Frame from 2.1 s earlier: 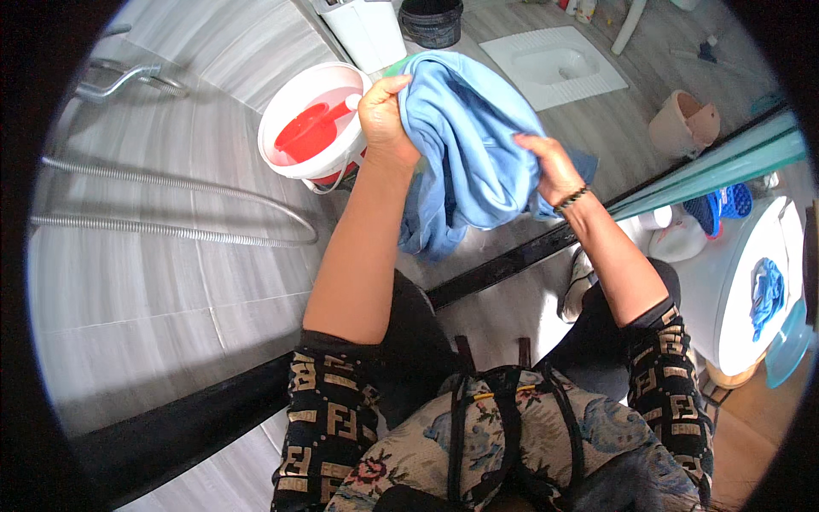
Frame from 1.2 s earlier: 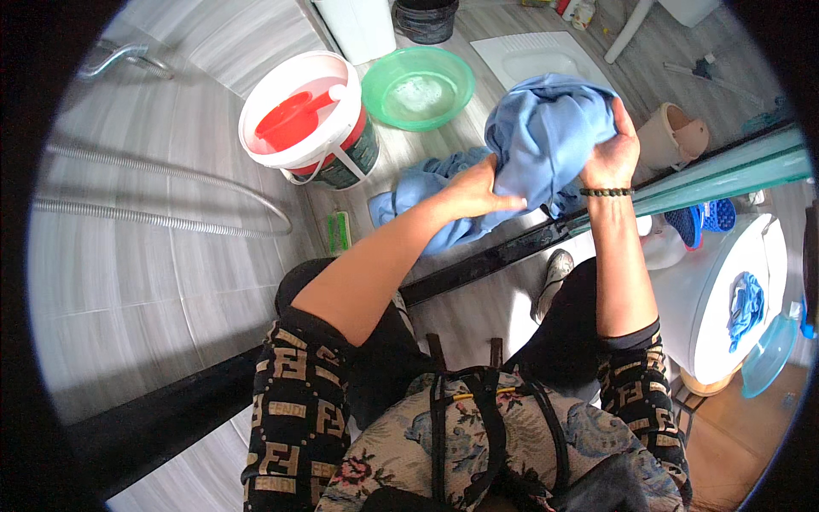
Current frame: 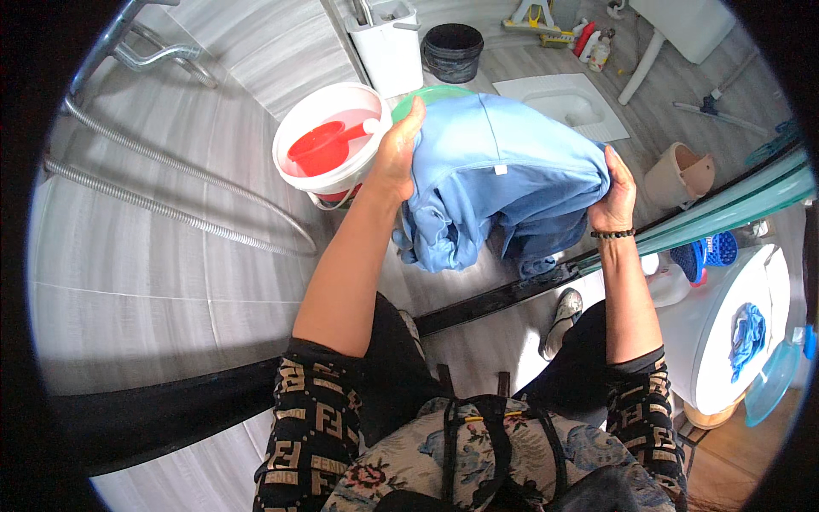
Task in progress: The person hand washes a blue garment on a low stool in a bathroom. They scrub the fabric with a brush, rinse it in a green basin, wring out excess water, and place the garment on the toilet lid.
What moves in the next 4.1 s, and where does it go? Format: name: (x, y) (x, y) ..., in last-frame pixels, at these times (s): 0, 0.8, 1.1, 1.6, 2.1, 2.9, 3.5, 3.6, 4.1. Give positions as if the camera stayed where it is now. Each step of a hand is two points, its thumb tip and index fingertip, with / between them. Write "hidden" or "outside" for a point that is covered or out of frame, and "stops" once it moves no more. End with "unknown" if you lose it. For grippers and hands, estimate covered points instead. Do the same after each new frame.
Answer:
large light blue garment: (493, 173) (490, 193) (492, 195) (479, 194) (459, 183) (527, 158) (486, 181) (481, 179) (477, 201)
left hand: (418, 100)/(447, 107) (418, 121)/(443, 131) (424, 123)/(449, 133) (419, 117)/(446, 118) (423, 100)/(455, 96) (501, 225)/(496, 162) (462, 154)/(461, 124) (461, 158)/(460, 125) (444, 167)/(450, 132)
right hand: (610, 150)/(596, 146) (592, 156)/(590, 168) (594, 154)/(589, 163) (566, 161)/(569, 162) (476, 216)/(474, 180) (610, 101)/(562, 76) (549, 160)/(534, 187) (545, 172)/(549, 185) (501, 165)/(502, 168)

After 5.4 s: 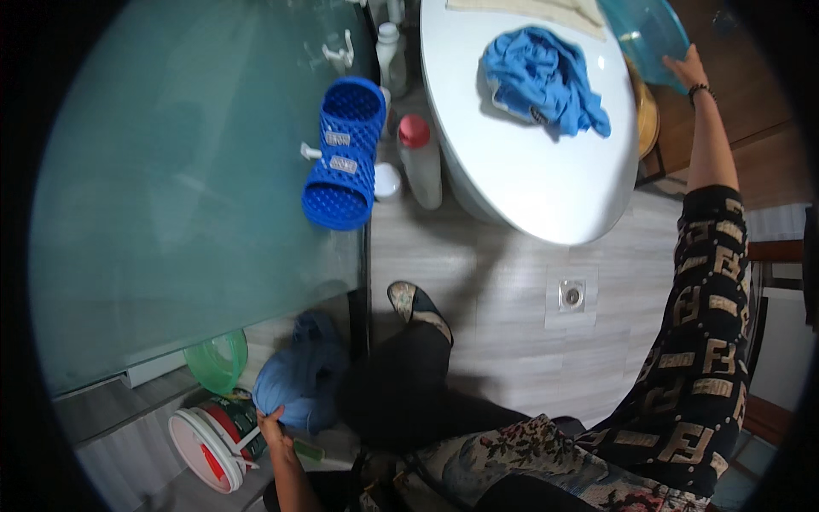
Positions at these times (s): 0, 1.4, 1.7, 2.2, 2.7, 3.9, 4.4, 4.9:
large light blue garment: (302, 378) (278, 406) (245, 433) (190, 458) (401, 488) (545, 349) (549, 365) (549, 365)
translucent blue plastic basin: (646, 36) (553, 341) (539, 379) stops
small bright blue cloth: (544, 81) (544, 81) (544, 81) (544, 81) (544, 81) (544, 81) (534, 71) (690, 118)
left hand: (282, 405)/(266, 390) (257, 424)/(238, 414) (231, 455)/(204, 442) (192, 498)/(152, 482) (462, 484)/(429, 479) (232, 436)/(236, 428) (241, 444)/(245, 438) (241, 441)/(246, 436)
right hand: (668, 57)/(687, 48) (527, 355)/(539, 344) (495, 317)/(500, 297) (253, 418)/(223, 342) (365, 370)/(354, 329) (551, 352)/(556, 318) (540, 87)/(557, 51) (732, 115)/(711, 104)

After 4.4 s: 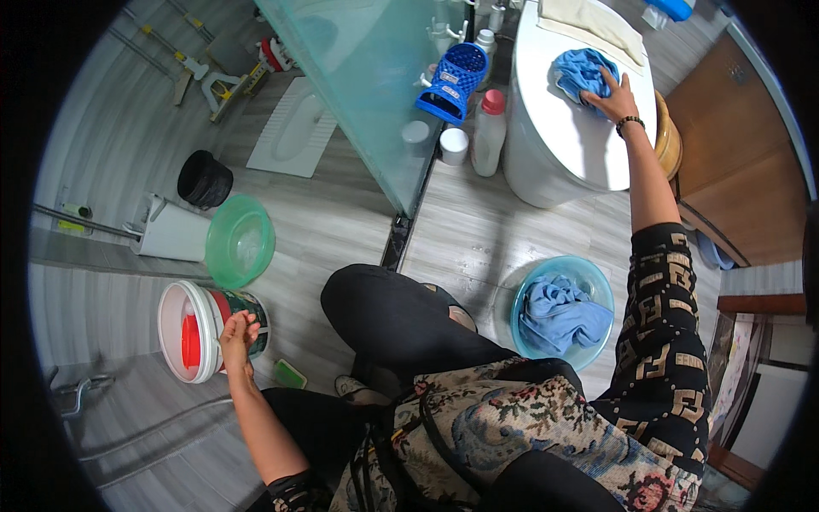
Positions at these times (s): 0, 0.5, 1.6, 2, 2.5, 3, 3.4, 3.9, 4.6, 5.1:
small bright blue cloth: (585, 77) (678, 108) (503, 346) hidden hidden hidden hidden hidden hidden hidden
red plastic water ladle: (191, 340) (191, 340) (191, 340) (191, 340) (191, 340) (191, 340) (191, 340) (191, 340) (188, 359) (189, 333)
left hand: (239, 314)/(246, 313) (240, 312)/(248, 311) (202, 344)/(209, 339) (210, 338)/(216, 338) (218, 347)/(224, 349) (230, 349)/(233, 347) (240, 342)/(242, 341) (260, 315)/(255, 306) (191, 303)/(192, 306) (187, 313)/(186, 309)
right hand: (588, 92)/(604, 72) (712, 113)/(700, 110) (393, 201)/(383, 186) (301, 290)/(293, 273) (301, 285)/(293, 267) (310, 299)/(302, 280) (312, 304)/(306, 284) (306, 293)/(295, 276) (302, 299)/(296, 281) (306, 291)/(300, 273)

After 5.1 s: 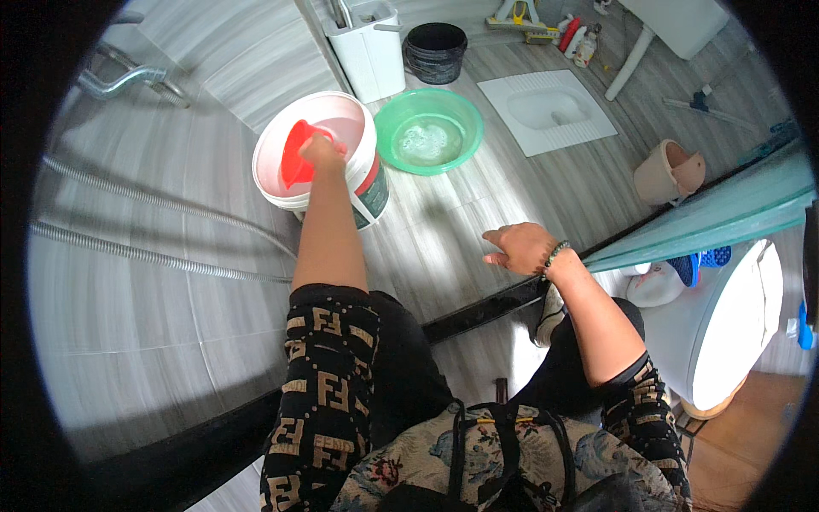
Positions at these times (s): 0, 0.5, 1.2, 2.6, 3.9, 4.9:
red plastic water ladle: (303, 152) (286, 159) (298, 84) (291, 158) (421, 204) (448, 197)
left hand: (320, 133)/(321, 129) (287, 177)/(286, 177) (265, 150)/(267, 151) (274, 175)/(274, 175) (418, 171)/(412, 178) (398, 162)/(399, 168)
right hand: (491, 260)/(492, 237) (478, 263)/(479, 243) (474, 263)/(479, 245) (470, 241)/(476, 225) (475, 273)/(490, 265) (472, 265)/(485, 254)

